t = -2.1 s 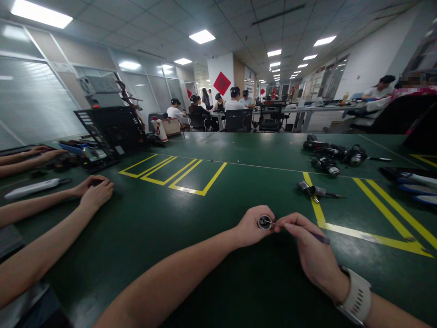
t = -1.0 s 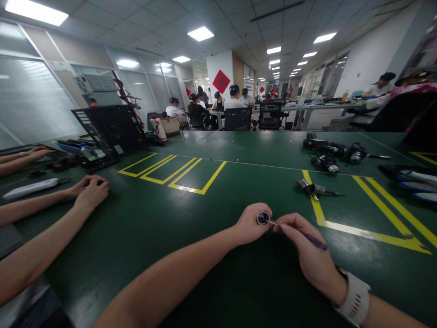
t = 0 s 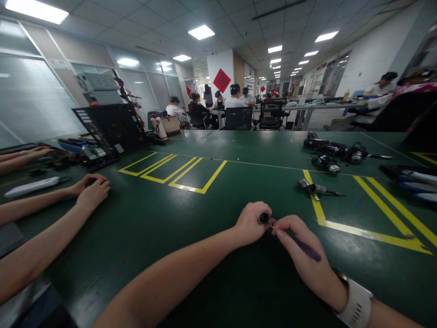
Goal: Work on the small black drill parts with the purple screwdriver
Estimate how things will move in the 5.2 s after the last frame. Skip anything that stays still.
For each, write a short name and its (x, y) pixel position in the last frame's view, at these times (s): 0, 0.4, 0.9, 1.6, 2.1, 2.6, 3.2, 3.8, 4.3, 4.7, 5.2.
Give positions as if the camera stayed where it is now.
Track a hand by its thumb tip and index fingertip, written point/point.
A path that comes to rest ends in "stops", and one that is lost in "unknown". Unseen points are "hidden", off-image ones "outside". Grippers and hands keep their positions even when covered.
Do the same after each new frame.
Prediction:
purple-handled screwdriver: (297, 242) (301, 225) (300, 235) (301, 235) (301, 235) (301, 228) (301, 232) (297, 227) (303, 224) (305, 224) (288, 228)
black cylindrical drill part with shaft: (264, 219) (264, 219) (266, 221) (263, 217) (263, 218) (264, 219) (262, 217) (260, 213) (257, 210) (256, 209) (273, 225)
left hand: (273, 222)/(269, 223) (274, 224)/(269, 222) (273, 225)/(271, 224) (271, 222)/(268, 221) (272, 222)/(269, 222) (274, 225)/(268, 224) (271, 222)/(268, 220) (272, 220)/(266, 218) (274, 215)/(264, 213) (274, 213)/(264, 213) (277, 239)/(280, 213)
right hand: (278, 231)/(276, 239) (287, 217)/(285, 223) (281, 225)/(280, 234) (283, 222)/(280, 228) (283, 222)/(279, 229) (283, 218)/(280, 224) (283, 219)/(279, 223) (280, 216)/(276, 221) (288, 213)/(285, 217) (289, 213)/(288, 216) (272, 231)/(273, 222)

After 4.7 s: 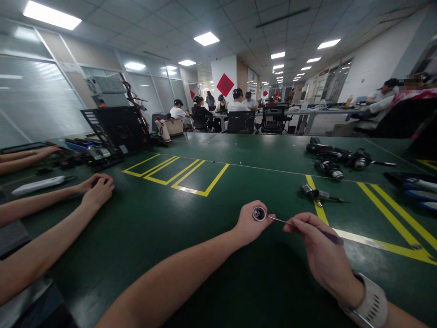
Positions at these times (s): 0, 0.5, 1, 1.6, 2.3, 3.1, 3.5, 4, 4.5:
purple-handled screwdriver: (309, 230) (292, 233) (311, 220) (381, 211) (333, 197) (315, 270) (313, 274) (325, 277) (342, 270)
black cylindrical drill part with shaft: (259, 213) (277, 229) (296, 209) (368, 207) (374, 210) (384, 216) stops
black cylindrical drill part with shaft: (327, 197) (327, 197) (327, 197) (327, 197) (323, 202) (289, 263) (287, 259) (284, 256) (278, 246)
left hand: (277, 218)/(267, 217) (280, 244)/(283, 217) (275, 231)/(274, 202) (277, 238)/(282, 211) (278, 240)/(284, 215) (297, 267)/(305, 240) (277, 262)/(289, 243) (289, 288)/(291, 275) (276, 271)/(290, 266)
right hand: (293, 218)/(291, 221) (275, 236)/(276, 227) (297, 217)/(300, 219) (371, 211)/(377, 212) (328, 200)/(324, 201) (301, 267)/(307, 274) (299, 281)/(304, 279) (305, 274)/(309, 276) (323, 258)/(309, 255)

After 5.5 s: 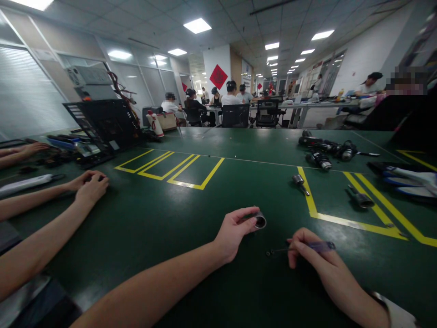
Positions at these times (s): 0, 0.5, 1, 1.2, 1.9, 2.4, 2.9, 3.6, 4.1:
purple-handled screwdriver: (307, 248) (320, 258) (297, 270) (297, 273) (305, 249) (308, 266) (298, 277) (293, 283) (293, 283)
black cylindrical drill part with shaft: (259, 221) (258, 221) (260, 228) (259, 227) (253, 222) (256, 224) (262, 230) stops
left hand: (256, 220)/(259, 208) (261, 228)/(259, 211) (266, 236)/(263, 221) (264, 233)/(261, 222) (257, 225)/(255, 213) (258, 229)/(257, 213) (265, 237)/(266, 222) (263, 235)/(258, 228) (261, 234)/(256, 229)
right hand: (294, 238)/(295, 253) (303, 249)/(295, 253) (289, 268)/(277, 257) (289, 269)/(276, 261) (291, 243)/(291, 259) (294, 260)/(292, 271) (289, 275)/(273, 262) (285, 274)/(268, 267) (287, 274)/(273, 271)

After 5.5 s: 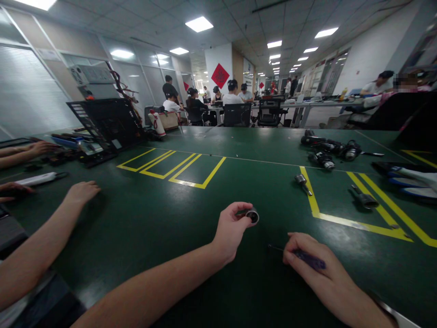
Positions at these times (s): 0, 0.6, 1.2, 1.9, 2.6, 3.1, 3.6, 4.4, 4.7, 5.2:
purple-handled screwdriver: (300, 256) (300, 263) (296, 270) (293, 271) (295, 273) (294, 274) (296, 273) (316, 246) (305, 226) (305, 222)
black cylindrical drill part with shaft: (251, 217) (259, 224) (261, 230) (261, 230) (261, 231) (262, 230) (261, 231) (255, 216) (256, 211) (263, 215)
left hand: (253, 219)/(253, 207) (262, 227)/(262, 211) (263, 229)/(265, 221) (262, 228)/(265, 220) (262, 227)/(266, 219) (262, 228)/(266, 220) (263, 229)/(268, 222) (263, 228)/(263, 207) (265, 220)/(259, 209) (277, 221)/(270, 218)
right hand: (285, 251)/(288, 266) (291, 261)/(281, 252) (289, 266)/(276, 257) (288, 268)/(273, 257) (289, 266)/(273, 259) (287, 267)/(271, 258) (290, 268)/(277, 261) (299, 244)/(289, 240) (292, 218)/(286, 223) (296, 212)/(296, 225)

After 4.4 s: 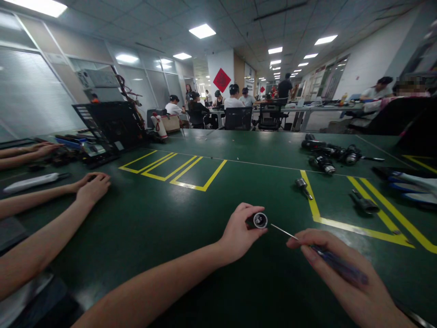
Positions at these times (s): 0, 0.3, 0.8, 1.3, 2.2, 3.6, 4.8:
purple-handled screwdriver: (321, 253) (309, 232) (309, 228) (307, 246) (304, 235) stops
black cylindrical drill part with shaft: (258, 220) (258, 215) (266, 219) stops
left hand: (265, 233)/(265, 212) (268, 225)/(262, 214) (280, 226)/(273, 223) (279, 224)/(273, 226) stops
right hand: (304, 250)/(294, 246) (296, 224)/(290, 229) (300, 218)/(300, 231) (291, 236)/(294, 251) (296, 224)/(295, 237) (299, 224)/(298, 236) (297, 223)/(295, 233)

